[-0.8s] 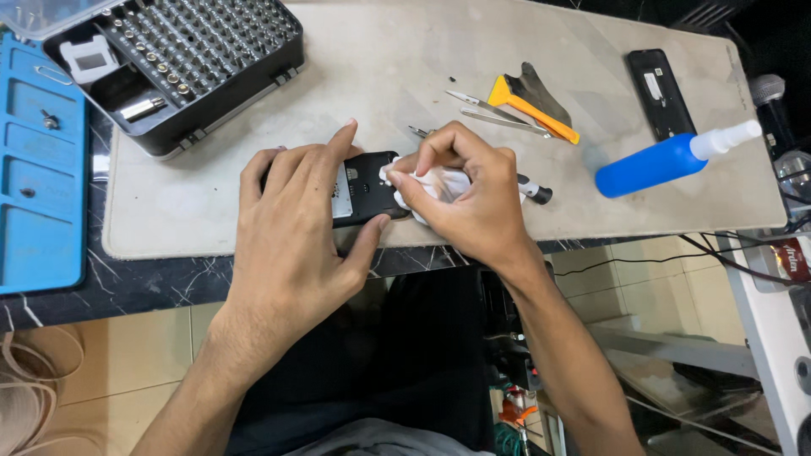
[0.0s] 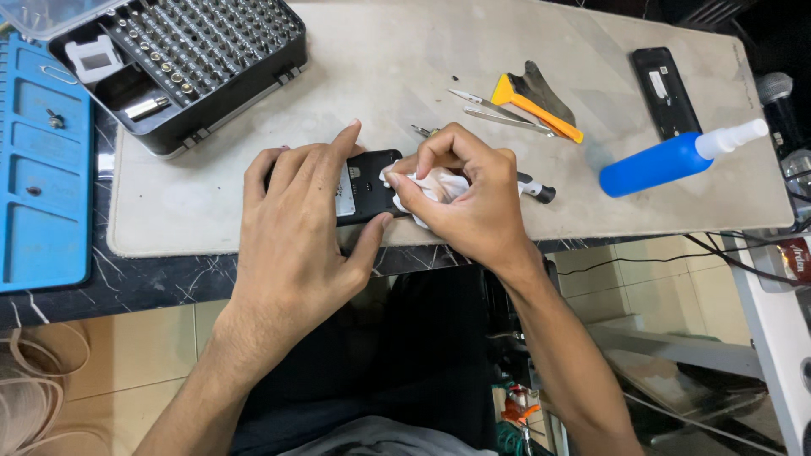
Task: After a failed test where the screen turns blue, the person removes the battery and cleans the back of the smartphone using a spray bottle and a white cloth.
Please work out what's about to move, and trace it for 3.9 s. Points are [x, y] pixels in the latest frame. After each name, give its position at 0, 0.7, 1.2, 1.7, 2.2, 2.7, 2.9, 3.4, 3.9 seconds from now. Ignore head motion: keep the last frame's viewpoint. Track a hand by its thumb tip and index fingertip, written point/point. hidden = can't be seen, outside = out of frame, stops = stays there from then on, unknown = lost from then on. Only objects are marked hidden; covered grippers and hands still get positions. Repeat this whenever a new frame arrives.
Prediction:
white cloth: [433, 191] [437, 195] [433, 197] [427, 194] [426, 195] [432, 193] [431, 199] [450, 177] [375, 45]
left hand: [385, 227]/[359, 137] [385, 226]/[359, 136] [383, 225]/[357, 137] [383, 223]/[355, 137] [384, 223]/[356, 140] [383, 223]/[357, 138] [382, 224]/[356, 138] [385, 227]/[345, 131] [351, 237]/[322, 135]
right hand: [389, 183]/[420, 183] [396, 189]/[427, 190] [393, 189]/[423, 190] [383, 188]/[413, 188] [384, 192]/[413, 193] [394, 185]/[425, 188] [394, 192]/[427, 195] [427, 156]/[455, 158] [426, 83]/[366, 65]

